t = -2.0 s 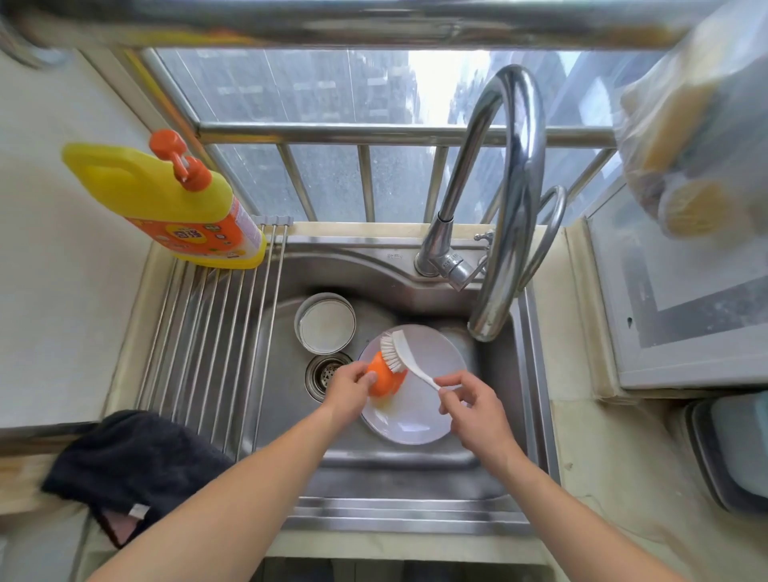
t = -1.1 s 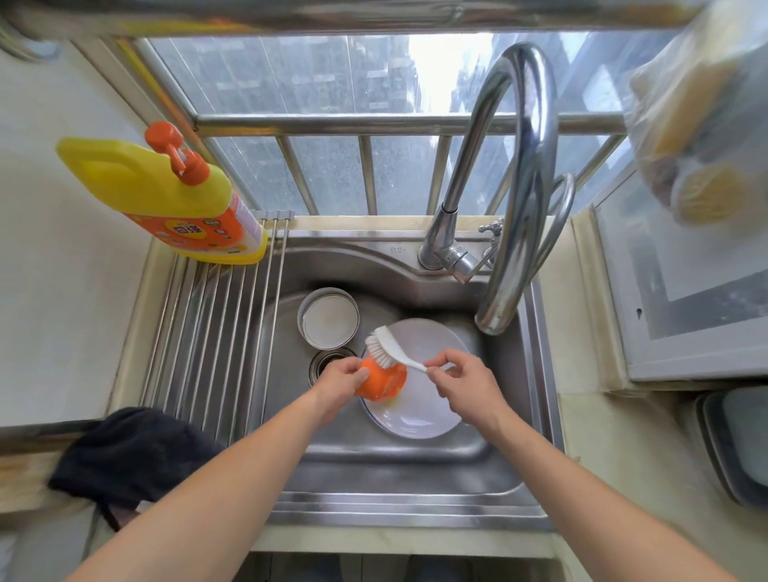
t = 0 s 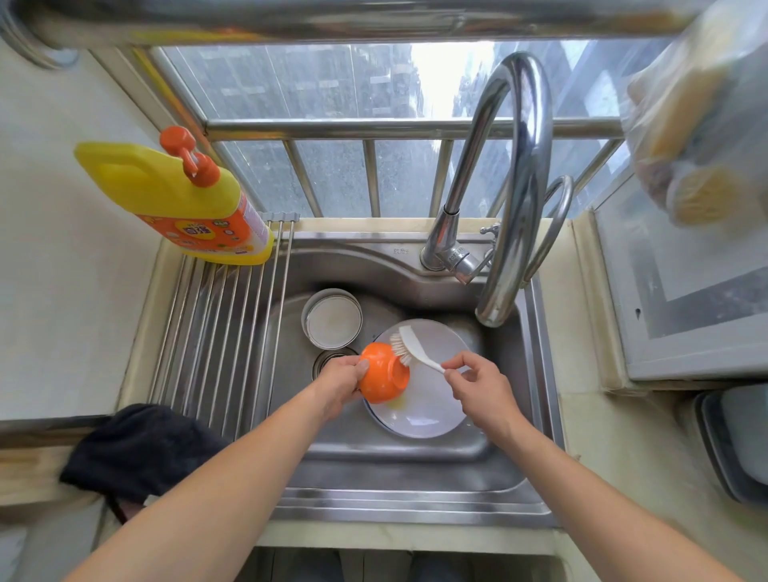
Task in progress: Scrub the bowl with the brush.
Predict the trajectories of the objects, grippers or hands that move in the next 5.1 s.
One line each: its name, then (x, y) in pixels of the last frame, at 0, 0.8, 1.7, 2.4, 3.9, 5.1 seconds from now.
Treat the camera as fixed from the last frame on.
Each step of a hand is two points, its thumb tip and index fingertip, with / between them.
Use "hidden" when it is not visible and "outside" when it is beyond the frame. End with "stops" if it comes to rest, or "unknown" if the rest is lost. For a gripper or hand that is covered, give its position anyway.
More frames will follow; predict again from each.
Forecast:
small orange bowl: (384, 372) (386, 372) (383, 375) (368, 363) (377, 349) (342, 333)
white dish brush: (414, 349) (423, 349) (419, 354) (399, 363) (420, 348) (396, 350)
left hand: (365, 365)/(370, 363) (367, 364)/(376, 364) (371, 403)/(374, 388) (364, 352)/(366, 357) (362, 348)/(369, 351) (334, 351)/(339, 352)
right hand: (449, 372)/(443, 375) (453, 369)/(447, 371) (451, 371)/(445, 374) (443, 386)/(438, 387) (448, 379)/(444, 381) (428, 372)/(424, 375)

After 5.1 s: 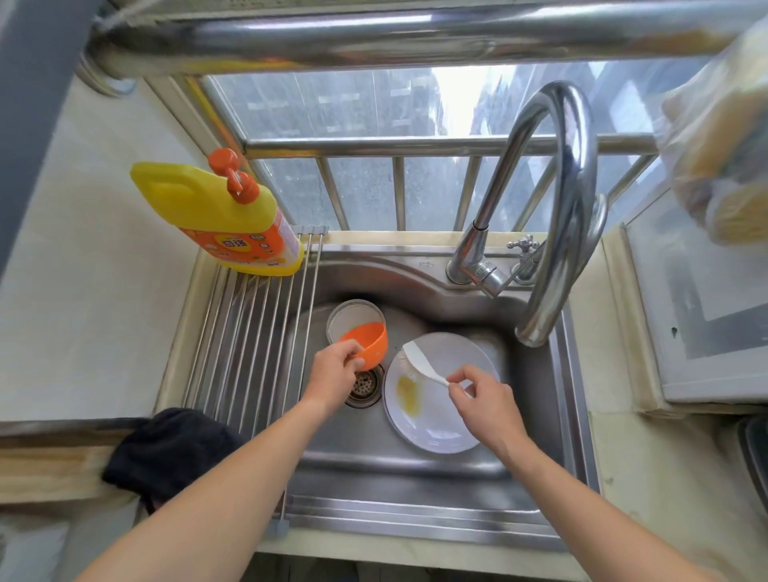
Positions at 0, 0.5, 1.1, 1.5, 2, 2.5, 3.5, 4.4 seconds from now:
small orange bowl: (367, 344) (367, 328) (355, 326) stops
white dish brush: (421, 362) (420, 371) (441, 365) (443, 375) (442, 379) (453, 381) (407, 411) (407, 412)
white plate: (442, 392) (442, 392) (442, 392) (442, 392) (445, 397) (463, 413) (430, 393) (429, 403)
left hand: (360, 362)/(364, 363) (363, 346)/(364, 351) (378, 409)/(373, 400) (400, 422)/(388, 416) (402, 376)/(400, 359) (412, 391)/(410, 382) (391, 398)/(389, 381) (374, 418)/(385, 386)
right hand: (454, 386)/(449, 389) (453, 391)/(445, 393) (474, 389)/(465, 386) (475, 401)/(468, 395) (474, 404)/(468, 397) (485, 406)/(479, 397) (445, 423)/(445, 427) (448, 422)/(450, 431)

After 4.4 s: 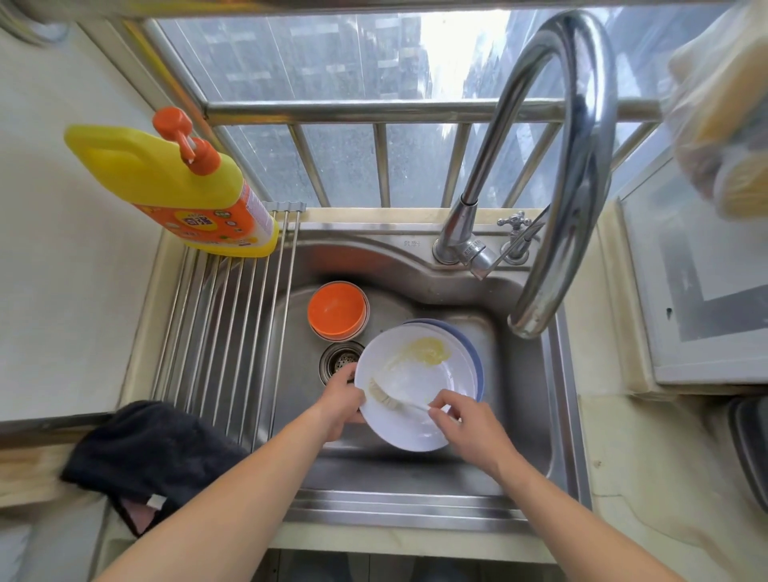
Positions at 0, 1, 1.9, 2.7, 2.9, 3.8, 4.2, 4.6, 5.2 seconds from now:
white dish brush: (392, 398) (411, 402) (433, 362) (451, 365) (399, 367) (429, 364) (400, 388) (383, 396) (381, 397)
right hand: (434, 408)/(436, 416) (453, 412)/(456, 423) (457, 385)/(457, 395) (474, 393)/(473, 403) (426, 388)/(425, 398) (451, 389)/(450, 397) (432, 401)/(433, 411) (421, 400)/(423, 411) (420, 402)/(422, 413)

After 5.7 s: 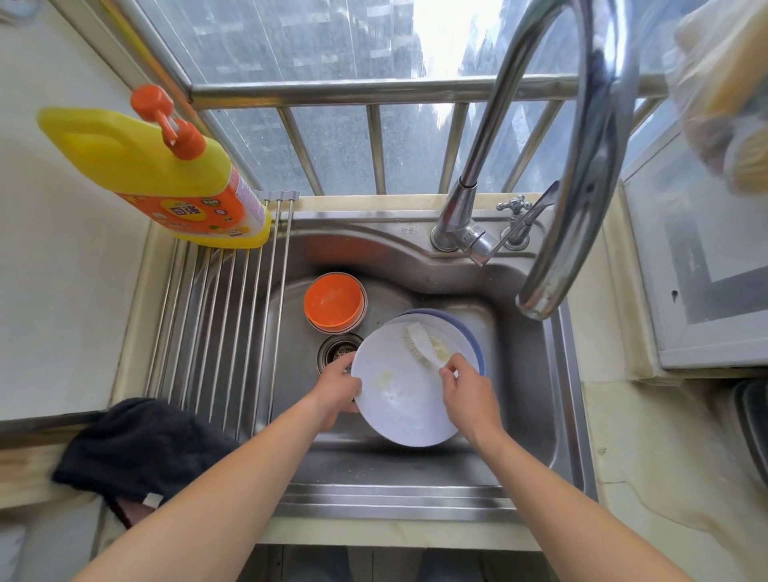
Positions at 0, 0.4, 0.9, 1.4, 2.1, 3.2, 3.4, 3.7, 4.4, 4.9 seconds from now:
white dish brush: (425, 347) (412, 349) (392, 367) (438, 349) (440, 361) (450, 357) (451, 367) (450, 363) (465, 289) (438, 339)
white plate: (410, 383) (411, 383) (409, 383) (406, 372) (400, 360) (399, 368) (399, 376) (402, 379) (399, 358) (401, 377)
left hand: (355, 391)/(368, 357) (354, 392)/(374, 355) (352, 393)/(368, 355) (354, 385)/(361, 357) (350, 381)/(350, 349) (351, 377)/(352, 351) (361, 390)/(352, 328) (379, 392)/(370, 382) (368, 345)/(355, 362) (358, 365)/(368, 368)
right hand: (446, 365)/(445, 376) (435, 370)/(435, 381) (426, 378)/(429, 390) (460, 373)/(461, 385) (466, 385)/(474, 402) (475, 382)/(482, 393) (475, 388)/(480, 396) (476, 384)/(478, 396) (489, 334)/(485, 317) (458, 371)/(450, 368)

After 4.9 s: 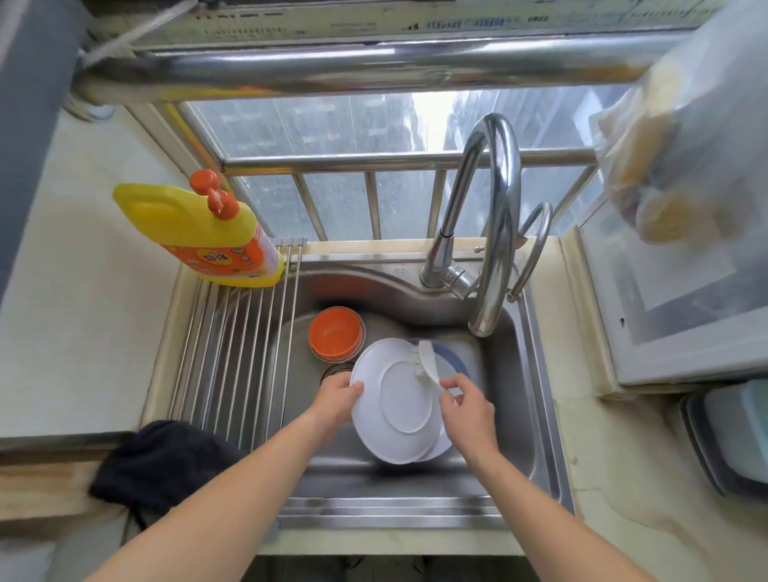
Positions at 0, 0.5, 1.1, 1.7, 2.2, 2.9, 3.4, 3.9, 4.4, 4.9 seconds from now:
white dish brush: (428, 364) (367, 367) (392, 352) (421, 354) (378, 370) (391, 357) (403, 354) (399, 364) (428, 356) (423, 353)
left hand: (358, 389)/(367, 392) (360, 380)/(368, 381) (354, 377)/(367, 374) (352, 377)/(366, 373) (353, 374)/(365, 372) (348, 389)/(361, 384) (345, 384)/(359, 377) stops
right hand: (447, 392)/(439, 389) (407, 386)/(401, 386) (419, 373)/(422, 384) (441, 373)/(442, 385) (413, 388)/(418, 398) (417, 382)/(417, 395) (427, 379)/(429, 393) (426, 382)/(428, 396) (448, 376)/(448, 394) (447, 373)/(446, 391)

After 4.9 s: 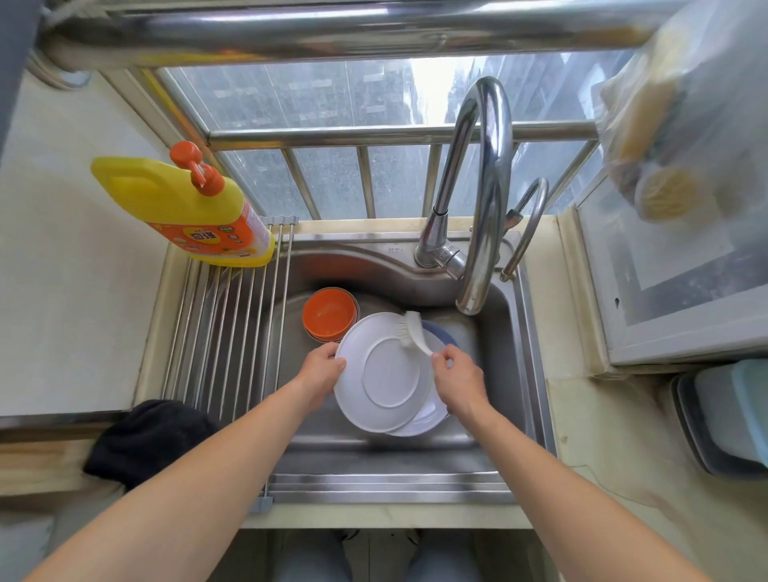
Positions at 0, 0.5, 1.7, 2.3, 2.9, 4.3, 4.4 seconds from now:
white dish brush: (416, 334) (423, 336) (404, 328) (377, 372) (394, 349) (377, 368) (390, 360)
white plate: (384, 372) (384, 372) (384, 372) (388, 349) (381, 366) (373, 357) (373, 359)
left hand: (341, 364)/(353, 356) (341, 362)/(354, 354) (343, 364)/(356, 355) (344, 368)/(356, 354) (332, 377)/(342, 364) (324, 369)/(331, 354) (325, 368)/(332, 356)
right hand: (440, 354)/(439, 371) (442, 357)/(439, 374) (429, 351)/(424, 371) (418, 390)/(418, 407) (424, 369)/(417, 385) (415, 385)/(413, 402) (425, 379)/(421, 398)

